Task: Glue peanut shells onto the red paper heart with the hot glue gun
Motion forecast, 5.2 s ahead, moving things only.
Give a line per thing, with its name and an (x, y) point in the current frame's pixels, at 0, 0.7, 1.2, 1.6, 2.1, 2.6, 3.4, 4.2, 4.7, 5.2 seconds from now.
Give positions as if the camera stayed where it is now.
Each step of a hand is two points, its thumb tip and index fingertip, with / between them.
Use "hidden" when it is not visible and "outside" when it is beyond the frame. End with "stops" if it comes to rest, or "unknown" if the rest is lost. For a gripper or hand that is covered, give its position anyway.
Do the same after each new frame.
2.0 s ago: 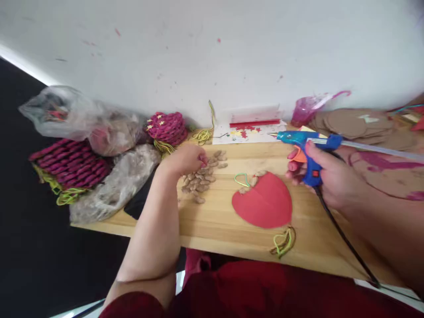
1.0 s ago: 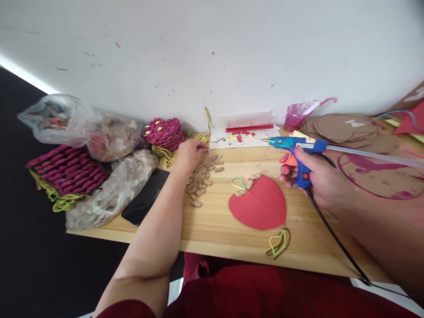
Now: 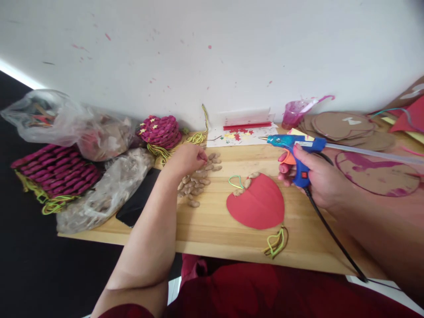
blue hot glue gun: (298, 148) (298, 147) (297, 147) (297, 148) (298, 147) (297, 147) (297, 149) (295, 149) (299, 147) (305, 154)
peanut shell: hidden hidden hidden hidden hidden hidden (222, 168) (236, 200) (240, 165) (241, 151)
left hand: (201, 163)/(206, 163) (203, 154)/(198, 161) (203, 168)/(208, 167) (207, 163)/(207, 165) (214, 167)/(220, 167) (216, 166)/(218, 167) (218, 167)/(218, 168) (233, 200)/(233, 201) (243, 169)/(237, 166) (243, 156)/(237, 157)
right hand: (291, 145)/(283, 159) (289, 145)/(282, 158) (289, 144)/(285, 159) (289, 144)/(284, 160) (289, 144)/(284, 160) (289, 145)/(286, 160) (281, 146)/(281, 163) (281, 147)/(280, 163) (295, 147)/(282, 163) (299, 158)/(284, 176)

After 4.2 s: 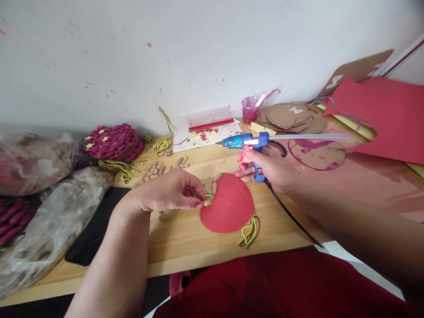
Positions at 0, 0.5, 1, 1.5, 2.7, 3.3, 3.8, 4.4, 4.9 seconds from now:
blue hot glue gun: (250, 143) (251, 142) (253, 148) (253, 150) (252, 151) (253, 151) (253, 150) (253, 150) (251, 154)
peanut shell: (206, 203) (204, 167) (200, 153) (200, 153) (201, 154) (201, 154) (199, 153) (198, 153) (197, 150)
left hand: (202, 205)/(204, 204) (206, 172)/(202, 168) (202, 159)/(199, 159) (200, 158)/(198, 158) (202, 159)/(199, 159) (202, 159)/(199, 160) (201, 159)/(197, 159) (200, 158)/(197, 158) (197, 156)/(195, 156)
right hand: (237, 143)/(241, 158) (246, 142)/(241, 158) (246, 154)/(242, 172) (244, 159)/(240, 172) (244, 161)/(244, 174) (245, 161)/(245, 175) (245, 159)/(246, 175) (245, 160)/(247, 175) (244, 166)/(246, 179)

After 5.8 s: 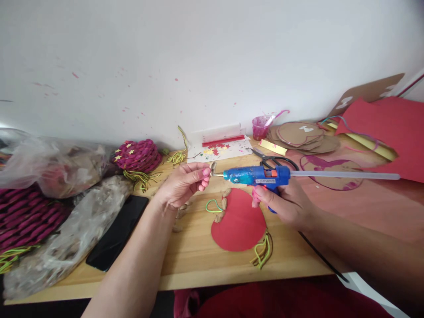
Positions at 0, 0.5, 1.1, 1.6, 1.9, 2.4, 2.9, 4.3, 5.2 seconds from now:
blue hot glue gun: (260, 177) (261, 176) (260, 176) (261, 179) (260, 179) (259, 179) (265, 160) (259, 168) (258, 168)
peanut shell: (212, 166) (211, 166) (212, 166) (213, 166) (214, 167) (213, 167) (214, 167) (242, 190) (242, 190)
left hand: (213, 172)/(208, 174) (212, 172)/(208, 171) (211, 172)/(208, 171) (214, 172)/(210, 172) (214, 173)/(211, 172) (213, 172)/(210, 172) (215, 172)/(211, 170) (235, 191)/(237, 193) (234, 191)/(240, 191)
right hand: (254, 189)/(256, 201) (254, 186)/(258, 198) (254, 187)/(257, 199) (253, 188)/(255, 202) (253, 189)/(255, 203) (252, 191)/(255, 202) (256, 162)/(255, 178) (248, 170)/(250, 183) (248, 169)/(250, 184)

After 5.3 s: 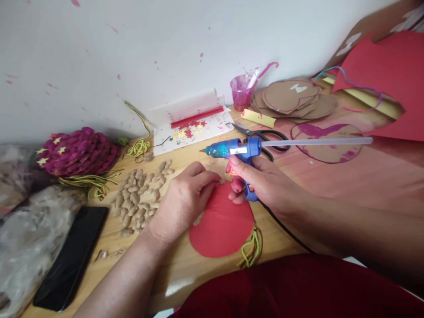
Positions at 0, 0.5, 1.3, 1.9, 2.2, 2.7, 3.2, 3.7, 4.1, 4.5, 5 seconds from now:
blue hot glue gun: (240, 151) (239, 152) (240, 151) (239, 151) (239, 151) (247, 135) (252, 152) (251, 160) (254, 162) (255, 149) (246, 139)
red paper heart: (222, 222) (222, 222) (222, 222) (222, 222) (222, 222) (222, 222) (222, 222) (222, 222) (222, 222) (222, 222) (228, 212)
peanut shell: (223, 180) (223, 180) (226, 178) (226, 178) (226, 178) (223, 177) (223, 178) (224, 178) (223, 177) (208, 175) (208, 175)
left hand: (213, 182)/(220, 181) (214, 182)/(222, 185) (210, 195)/(228, 189) (214, 196)/(233, 184) (215, 198)/(227, 192) (213, 195)/(222, 189) (215, 195)/(221, 190) (216, 197)/(222, 190) (216, 197)/(223, 188) (210, 196)/(217, 190) (226, 248)/(237, 228)
right hand: (225, 155)/(231, 173) (226, 156)/(231, 174) (225, 156)/(232, 171) (224, 156)/(230, 172) (222, 157)/(230, 171) (231, 141)/(242, 160) (246, 167)/(271, 175) (250, 175)/(273, 178) (255, 177)/(281, 178) (250, 164)/(272, 172) (233, 144)/(242, 165)

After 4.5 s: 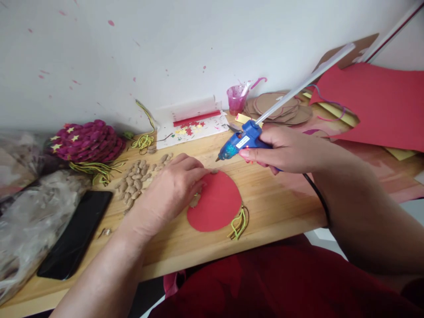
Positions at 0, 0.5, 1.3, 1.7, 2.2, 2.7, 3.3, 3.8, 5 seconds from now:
blue hot glue gun: (244, 141) (237, 132) (230, 138) (230, 138) (230, 138) (231, 138) (231, 138) (231, 138) (241, 133)
red paper heart: (215, 202) (221, 196) (210, 196) stops
left hand: (206, 179)/(212, 176) (218, 223)/(228, 207) (162, 183)/(157, 199) (153, 158)/(149, 169) (151, 172)/(163, 170) (160, 162)/(160, 168) (164, 168)/(167, 169) (164, 170)/(169, 173) (183, 147)/(182, 154)
right hand: (239, 152)/(256, 161) (227, 136)/(234, 154) (221, 138)/(226, 154) (221, 137)/(227, 153) (223, 139)/(229, 152) (222, 139)/(226, 153) (224, 139)/(227, 154) (222, 137)/(227, 153) (234, 140)/(232, 160)

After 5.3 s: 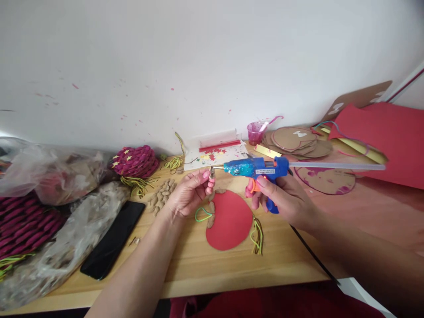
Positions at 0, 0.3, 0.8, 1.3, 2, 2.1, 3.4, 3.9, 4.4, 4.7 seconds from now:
blue hot glue gun: (260, 170) (259, 170) (259, 170) (259, 170) (258, 171) (258, 171) (258, 170) (255, 177) stops
right hand: (254, 177)/(252, 194) (254, 177)/(253, 191) (253, 177)/(253, 193) (252, 178)/(255, 196) (251, 178)/(254, 196) (252, 179)/(255, 196) (251, 179)/(256, 198) (249, 187)/(252, 201) stops

